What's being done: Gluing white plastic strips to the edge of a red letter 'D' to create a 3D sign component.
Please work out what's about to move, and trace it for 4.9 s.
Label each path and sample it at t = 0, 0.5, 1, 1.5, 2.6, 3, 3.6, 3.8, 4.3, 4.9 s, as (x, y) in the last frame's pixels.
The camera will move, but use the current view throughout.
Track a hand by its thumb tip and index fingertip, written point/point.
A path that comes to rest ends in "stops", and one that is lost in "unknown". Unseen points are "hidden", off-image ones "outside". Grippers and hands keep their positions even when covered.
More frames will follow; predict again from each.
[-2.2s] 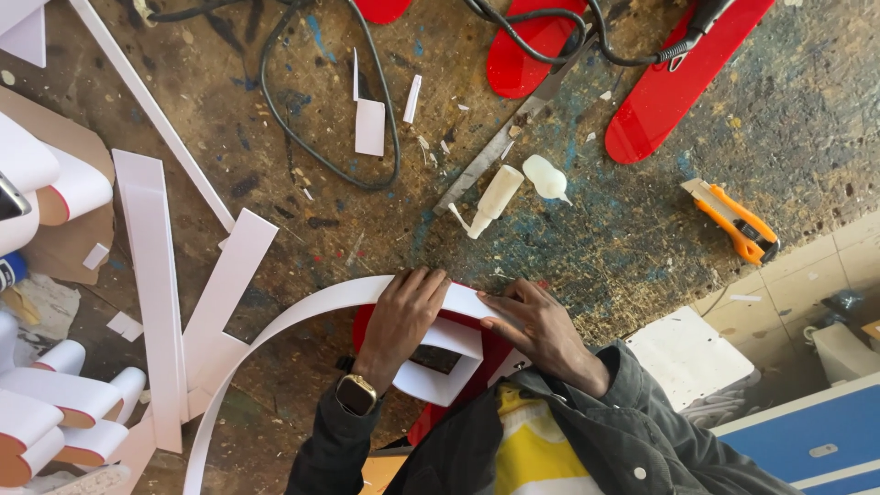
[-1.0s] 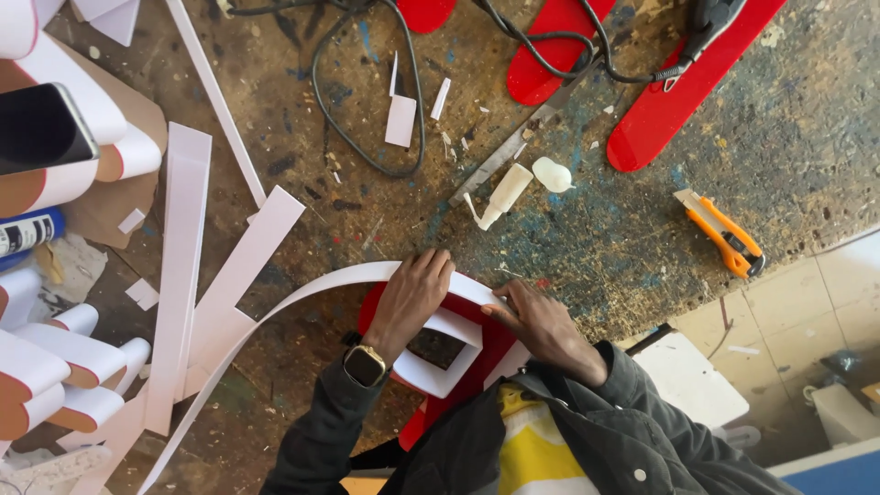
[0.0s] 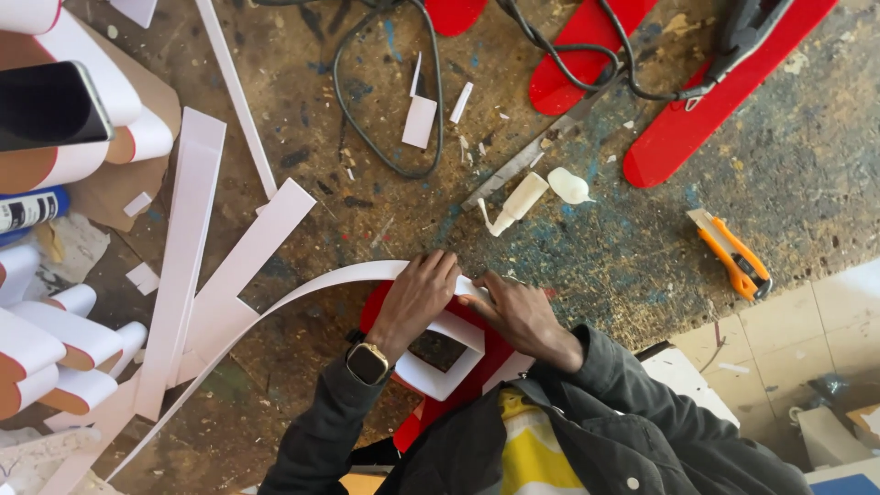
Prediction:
long white plastic strip: (330, 278) (305, 299) (312, 324) (315, 316) (317, 317) (316, 315) stops
left hand: (442, 272)/(449, 276) (383, 281)/(393, 266) (392, 284)/(403, 273) (393, 279)/(404, 274) stops

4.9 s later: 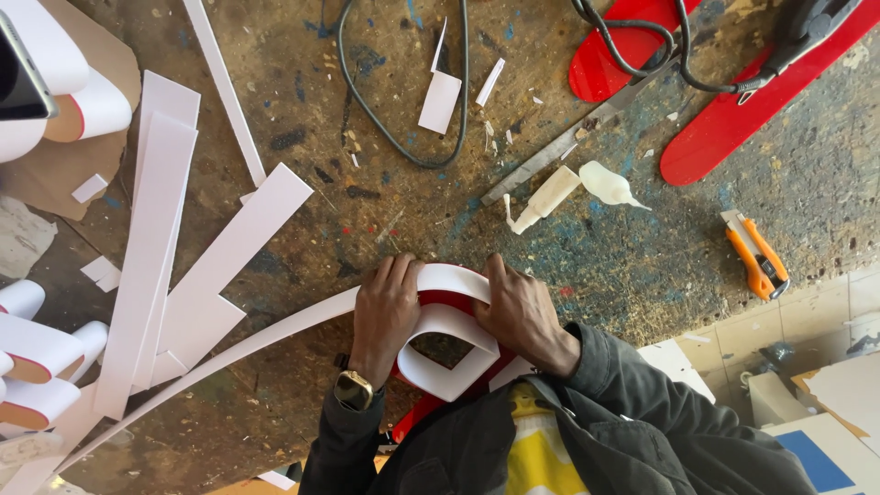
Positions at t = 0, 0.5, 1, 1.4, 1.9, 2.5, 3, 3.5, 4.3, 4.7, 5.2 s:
long white plastic strip: (319, 312) (310, 321) (263, 345) (262, 344) (270, 340) (271, 334) (273, 334) (275, 332) (272, 344) stops
small glue bottle with pointed nozzle: (606, 184) (606, 184) (556, 310) (526, 334) (515, 321) (509, 320) (515, 323) (501, 321) (475, 318) (470, 318) (490, 324)
right hand: (476, 302)/(492, 278) (569, 214)/(642, 165) (540, 364)/(546, 358) (526, 365)/(521, 329) (503, 349)/(505, 323) (491, 348)/(495, 324) (497, 349)/(502, 325) (487, 346)/(490, 322) (460, 343)/(462, 317) (453, 345)/(457, 320) (469, 350)/(475, 324)

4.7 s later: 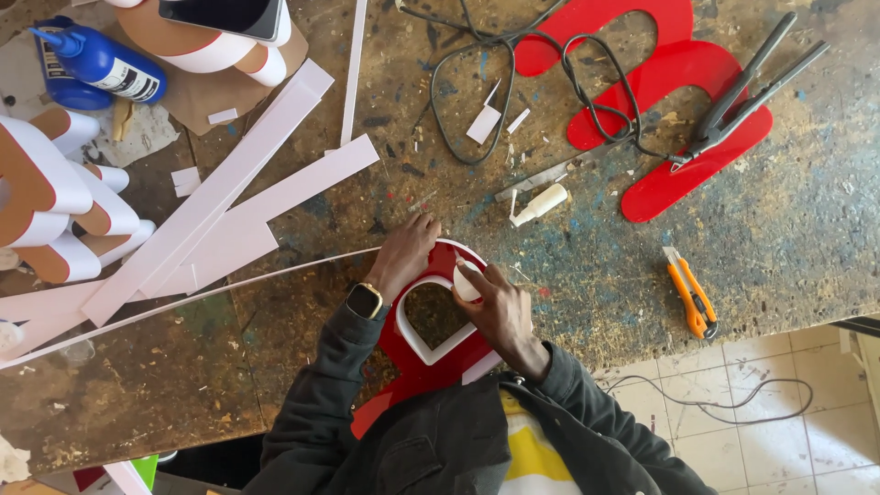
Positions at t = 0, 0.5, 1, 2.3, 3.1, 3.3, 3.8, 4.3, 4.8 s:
long white plastic strip: (296, 267) (296, 269) (298, 269) (296, 272) (342, 251) (343, 250) (297, 267) (298, 271) (324, 251)
red letter with white inner wall: (440, 326) (441, 327) (444, 327) (440, 326) (455, 316) (456, 314) (448, 319) (445, 320) (448, 310)
small glue bottle with pointed nozzle: (466, 281) (481, 291) (492, 298) (485, 298) (604, 217) stops
small spray bottle with angled spout: (545, 202) (545, 202) (545, 202) (545, 202) (545, 202) (541, 207) (514, 299) (490, 294) (543, 226)
right hand: (450, 290)/(458, 271) (461, 299)/(471, 279) (481, 311)/(487, 288) (478, 314)/(485, 288) (574, 250)/(586, 256) (543, 208)/(538, 195) (490, 314)/(502, 297) (466, 294)/(486, 298) (491, 269)/(505, 260)

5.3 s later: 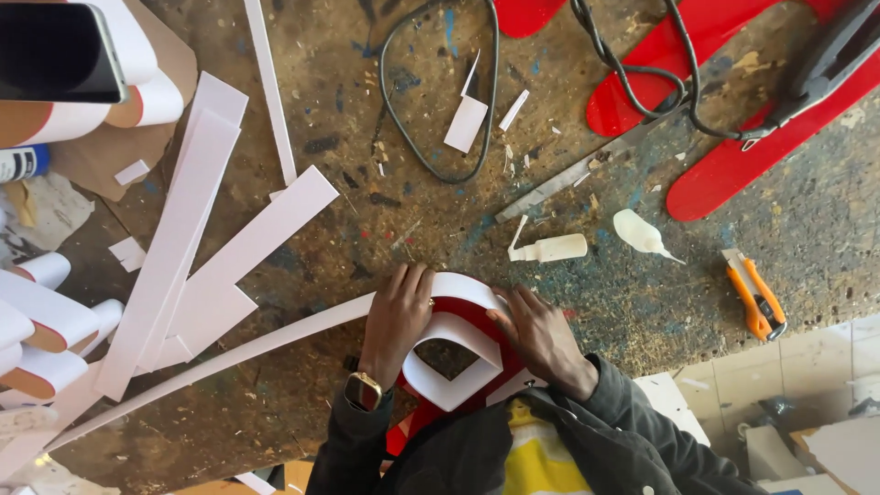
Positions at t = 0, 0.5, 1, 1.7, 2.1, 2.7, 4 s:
long white plastic strip: (316, 322) (320, 317) (318, 315) (317, 314) (318, 311) (314, 305) (303, 307)
right hand: (489, 314)/(492, 293) (486, 309)/(488, 286) (484, 308)/(496, 274) (492, 312)/(493, 297) (493, 308)/(486, 294) (494, 305)/(480, 290) (439, 289)/(458, 276)

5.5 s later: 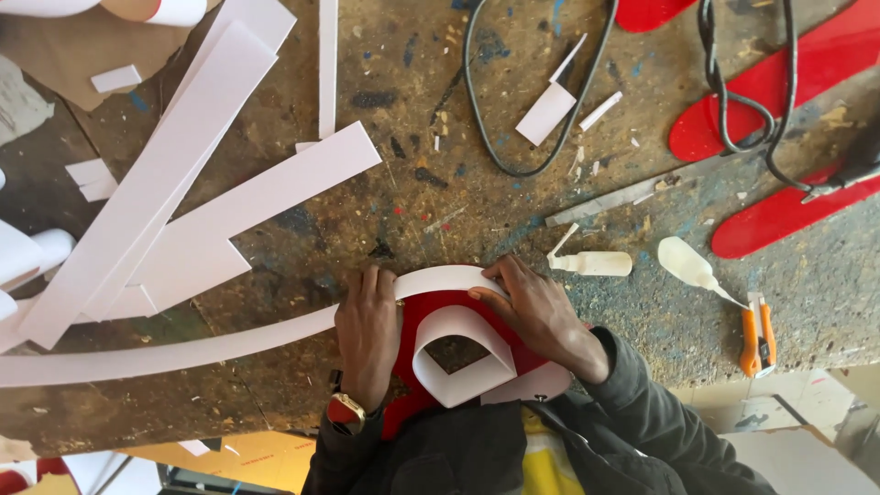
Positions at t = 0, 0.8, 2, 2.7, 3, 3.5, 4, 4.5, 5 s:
long white plastic strip: (282, 331) (292, 355) (293, 352) (293, 352) (296, 360) (279, 387) (275, 382) stops
small glue bottle with pointed nozzle: (687, 264) (687, 264) (687, 264) (687, 264) (687, 264) (697, 278) (540, 362) (512, 341) (497, 341)
left hand: (390, 303)/(392, 288) (395, 307)/(404, 285) (400, 309)/(406, 288) (398, 306)/(403, 287) (394, 309)/(402, 293) (398, 301)/(402, 290) (411, 286)/(405, 287) stops
right hand: (474, 291)/(488, 277) (475, 295)/(487, 279) (473, 294)/(486, 277) (471, 295)/(485, 277) (524, 333)/(527, 296) (685, 276)/(723, 259) (526, 365)/(537, 355) (498, 342)/(511, 333) (483, 340)/(491, 331)

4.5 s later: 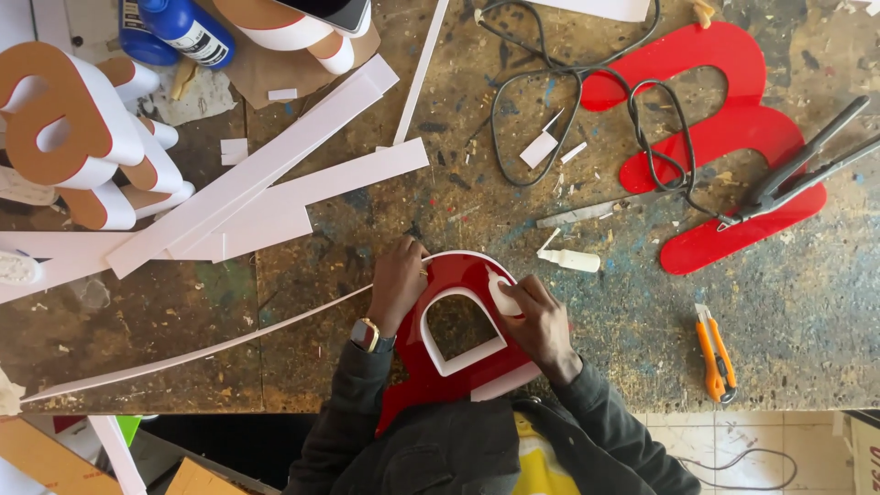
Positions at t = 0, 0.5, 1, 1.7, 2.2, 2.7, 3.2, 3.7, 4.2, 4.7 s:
small glue bottle with pointed nozzle: (503, 296) (491, 292) (475, 285) (460, 284) (541, 248) (514, 208) stops
small spray bottle with angled spout: (575, 261) (575, 261) (575, 261) (575, 261) (575, 261) (559, 260) (515, 281) (516, 287) (499, 290) (587, 271)
left hand: (433, 263)/(424, 263) (429, 264)/(422, 264) (418, 269)/(423, 263) (413, 278)/(425, 258) (407, 277)/(421, 260) (413, 272)/(424, 260) (409, 275)/(425, 265) (409, 272)/(426, 263) (412, 273)/(425, 261) (415, 266)/(426, 260)
right hand: (492, 298)/(503, 290) (481, 295)/(487, 284) (464, 287)/(472, 278) (448, 285)/(457, 278) (535, 258)/(551, 248) (548, 272)/(568, 239) (494, 291)/(504, 284) (491, 291)/(508, 288) (478, 293)/(493, 291) (574, 304)/(591, 284)

